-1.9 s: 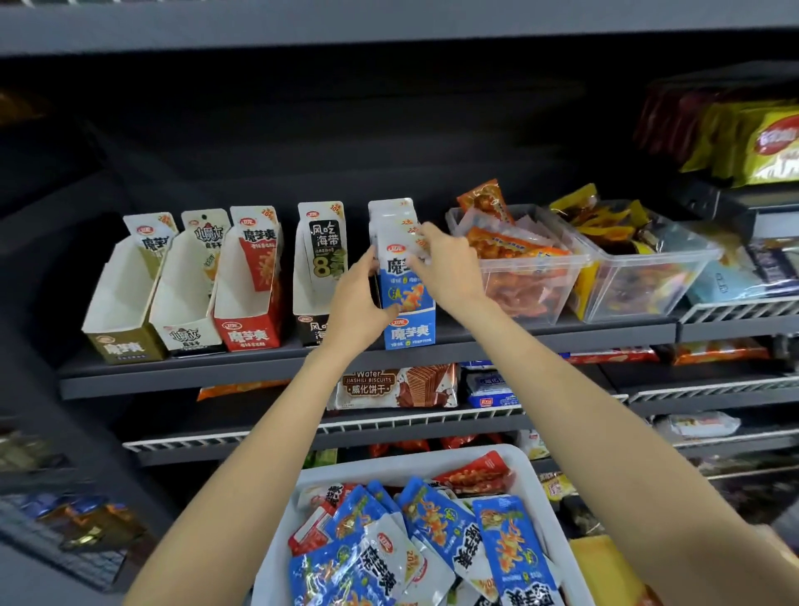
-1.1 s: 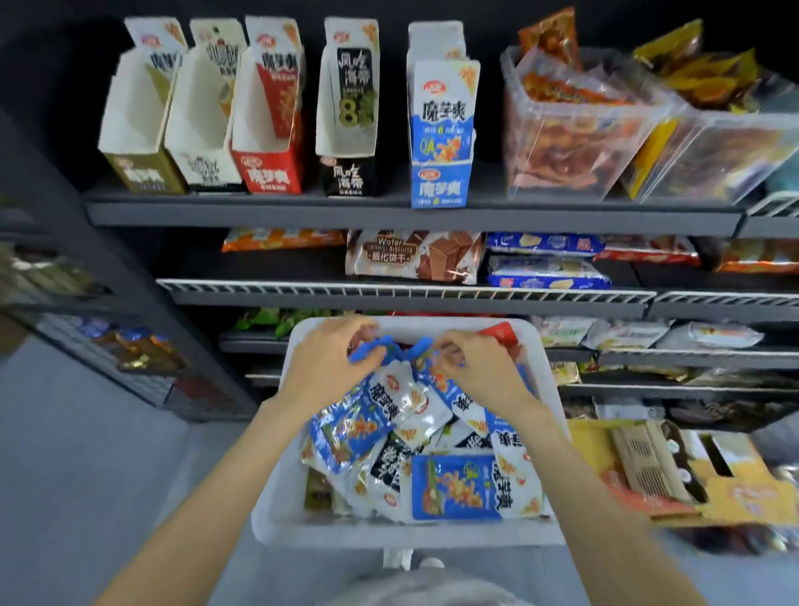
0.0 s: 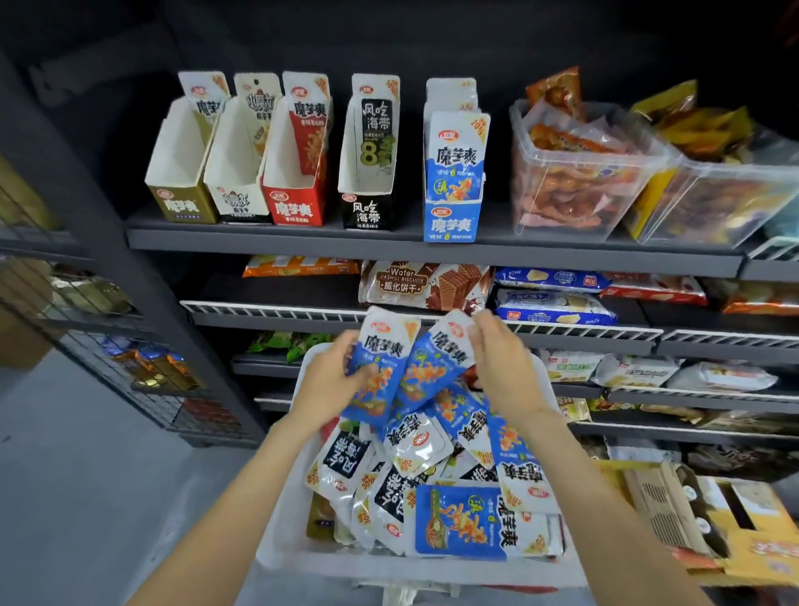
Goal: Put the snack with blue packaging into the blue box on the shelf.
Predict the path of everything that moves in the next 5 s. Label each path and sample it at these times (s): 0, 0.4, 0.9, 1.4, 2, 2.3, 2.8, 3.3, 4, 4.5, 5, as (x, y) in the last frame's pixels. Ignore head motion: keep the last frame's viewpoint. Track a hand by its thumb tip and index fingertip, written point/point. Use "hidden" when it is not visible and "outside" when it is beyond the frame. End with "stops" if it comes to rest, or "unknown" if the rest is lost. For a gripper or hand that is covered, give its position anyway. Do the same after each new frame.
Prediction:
blue konjac snack packet: (378, 365) (432, 117) (459, 148) hidden hidden hidden hidden hidden hidden hidden hidden
blue konjac snack packet: (434, 360) (551, 160) (556, 114) (459, 152) (455, 160) (455, 160) (455, 160) (455, 160) hidden hidden hidden
blue konjac snack packet: (412, 437) (412, 437) (412, 437) (412, 437) (412, 437) (409, 425) (388, 419) (369, 330) (454, 125) (444, 128) hidden
blue konjac snack packet: hidden (415, 377) (415, 377) (415, 377) (415, 377) (415, 377) (416, 455) (500, 341) (554, 148) (491, 123) (451, 155)
left hand: (377, 367)/(372, 344) (429, 136)/(417, 117) (450, 175)/(441, 151) (451, 208)/(431, 129) (411, 226)/(409, 204) (403, 416)/(413, 377) (390, 440)/(380, 393) (362, 333)/(355, 323) (444, 140)/(437, 125) (427, 157)/(438, 136) (426, 164)/(430, 152)
right hand: (469, 324)/(471, 332) (629, 139)/(608, 150) (600, 101)/(607, 105) (474, 125)/(480, 111) (493, 219)/(504, 196) (443, 390)/(438, 384) (411, 436)/(428, 412) (504, 328)/(511, 337) (581, 135)/(574, 133) (511, 100)/(513, 104) (458, 139)/(467, 127)

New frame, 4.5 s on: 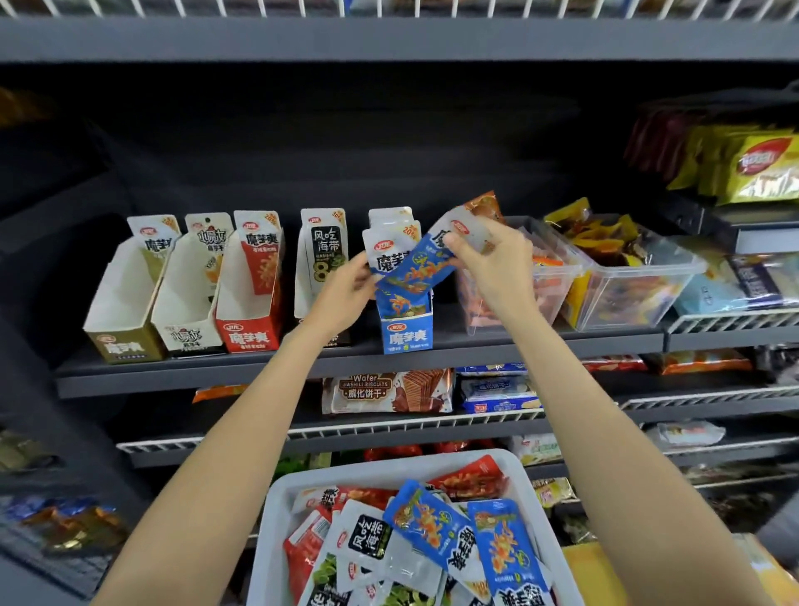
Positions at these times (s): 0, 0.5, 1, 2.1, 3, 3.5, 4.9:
blue konjac snack packet: (433, 256) (401, 278) (408, 276) (408, 276) (408, 276) (408, 276) hidden
blue konjac snack packet: (437, 531) (437, 531) (437, 531) (444, 548) (396, 549) (399, 500) (406, 270)
blue konjac snack packet: (509, 556) (509, 556) (509, 556) (481, 542) (507, 522) (455, 517) (445, 266)
left hand: (378, 278)/(387, 258) (378, 283)/(381, 272) (371, 296)/(375, 270) (432, 544)/(429, 485) (387, 533)/(373, 498) (383, 480)/(385, 465) (391, 301)/(380, 300)
right hand: (447, 235)/(449, 236) (406, 263)/(412, 251) (409, 280)/(450, 222) (472, 571)/(489, 494) (532, 535)/(533, 515) (469, 520)/(450, 488) (480, 234)/(475, 228)

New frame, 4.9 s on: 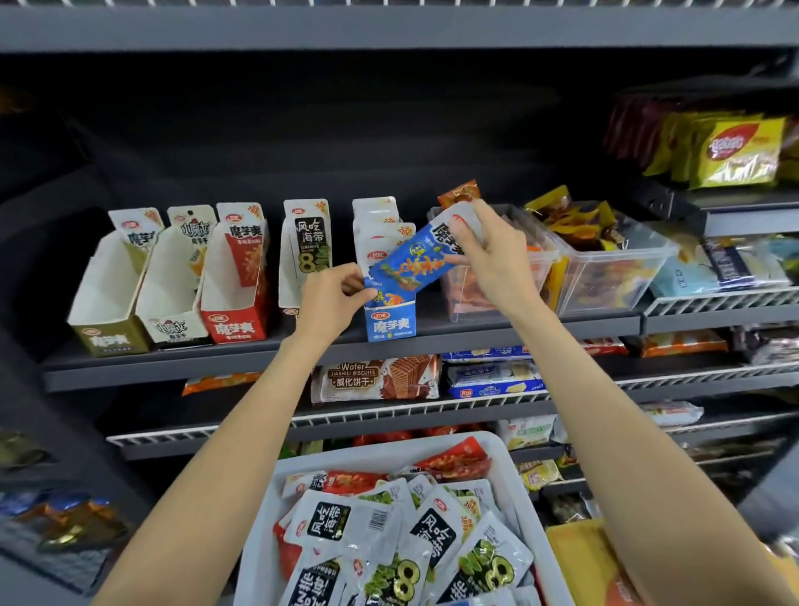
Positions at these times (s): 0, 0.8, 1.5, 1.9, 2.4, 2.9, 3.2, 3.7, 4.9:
blue konjac snack packet: (427, 254) (389, 273) (389, 254) (389, 254) (389, 254) (389, 254) (389, 254) (389, 254) hidden
blue konjac snack packet: outside outside outside outside (437, 465) (419, 272) (404, 263) (407, 258) (385, 270)
left hand: (374, 289)/(363, 288) (360, 284)/(362, 277) (372, 427)/(373, 415) (370, 558)/(371, 515) (325, 461)/(331, 437) (378, 272)/(362, 242) (362, 272)/(355, 236) (374, 296)/(366, 289) (381, 294)/(354, 249)
right hand: (456, 220)/(451, 215) (384, 263)/(380, 245) (444, 523)/(440, 510) outside/(430, 551) (461, 473)/(455, 449) (458, 272)/(456, 254) (442, 242)/(432, 232) (424, 244)/(445, 212) (396, 262)/(399, 250)

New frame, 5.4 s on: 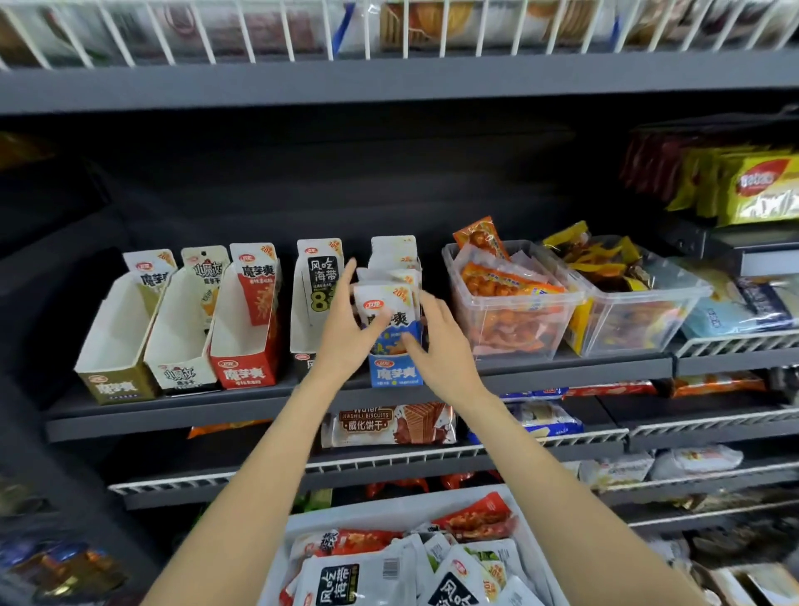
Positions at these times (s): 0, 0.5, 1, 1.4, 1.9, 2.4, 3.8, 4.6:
left hand: (389, 313)/(355, 260) (398, 332)/(399, 286) (396, 336)/(396, 296) (392, 342)/(385, 257) (392, 339)/(387, 284) (379, 289)/(342, 249) (385, 269)/(374, 250) (391, 256)/(384, 236)
right hand: (406, 331)/(412, 285) (419, 266)/(412, 238) (391, 298)/(411, 280) (410, 293)/(387, 279) (401, 274)/(400, 244) (440, 246)/(442, 225) (397, 270)/(421, 250) (400, 256)/(405, 238)

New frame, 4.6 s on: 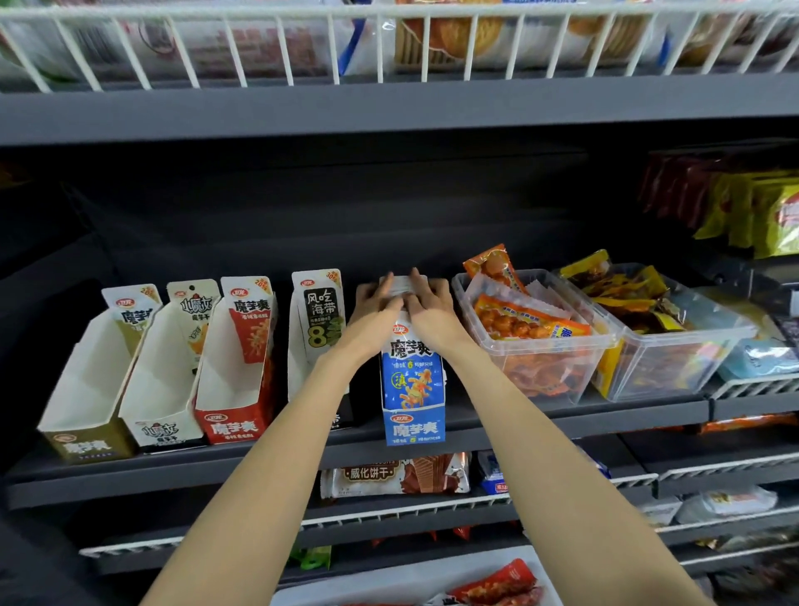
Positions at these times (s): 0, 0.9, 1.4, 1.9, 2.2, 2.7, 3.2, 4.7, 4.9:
blue konjac snack packet: (412, 360) (412, 360) (421, 362) (417, 360) (416, 358) (414, 358) (417, 359) (419, 353) (433, 343)
blue cardboard display box: (415, 426) (415, 427) (416, 430) (416, 428) (416, 428) (418, 424) (420, 424) (420, 418) (432, 406)
left hand: (398, 291)/(390, 267) (411, 362)/(379, 299) (403, 321)/(376, 293) (406, 328)/(401, 295) (416, 348)/(376, 291) (419, 364)/(376, 311) (422, 376)/(381, 311) (419, 384)/(390, 333) (435, 376)/(407, 325)
right hand: (408, 290)/(413, 268) (406, 382)/(427, 312) (407, 368)/(421, 308) (408, 350)/(422, 291) (413, 367)/(432, 309) (421, 364)/(430, 309) (395, 303)/(426, 268) (440, 399)/(440, 386) (456, 388)/(455, 381)

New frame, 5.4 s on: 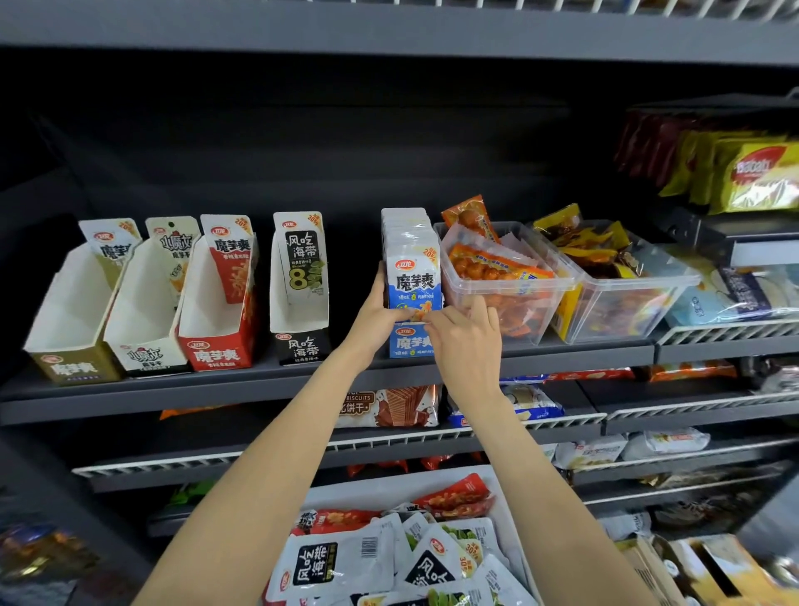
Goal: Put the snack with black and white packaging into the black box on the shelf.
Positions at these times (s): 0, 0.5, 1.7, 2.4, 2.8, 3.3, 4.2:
black and white kelp snack packet: (332, 562) (332, 562) (341, 589) (293, 494) (244, 384) (277, 243) (290, 232)
black and white kelp snack packet: (432, 565) (432, 565) (439, 562) (404, 512) (404, 399) (384, 274) (313, 247)
black cardboard display box: (300, 324) (300, 324) (300, 324) (300, 324) (300, 324) (300, 324) (279, 329)
left hand: (417, 310)/(392, 266) (384, 335)/(365, 294) outside/(325, 579) (287, 553)/(272, 504) (212, 354)/(208, 341) (270, 225)/(263, 219) (290, 227)/(284, 218)
right hand: (439, 322)/(438, 323) (428, 366)/(426, 333) (446, 568)/(450, 523) (405, 544)/(401, 492) (426, 402)/(430, 392) (388, 276)/(392, 257) (329, 251)/(331, 244)

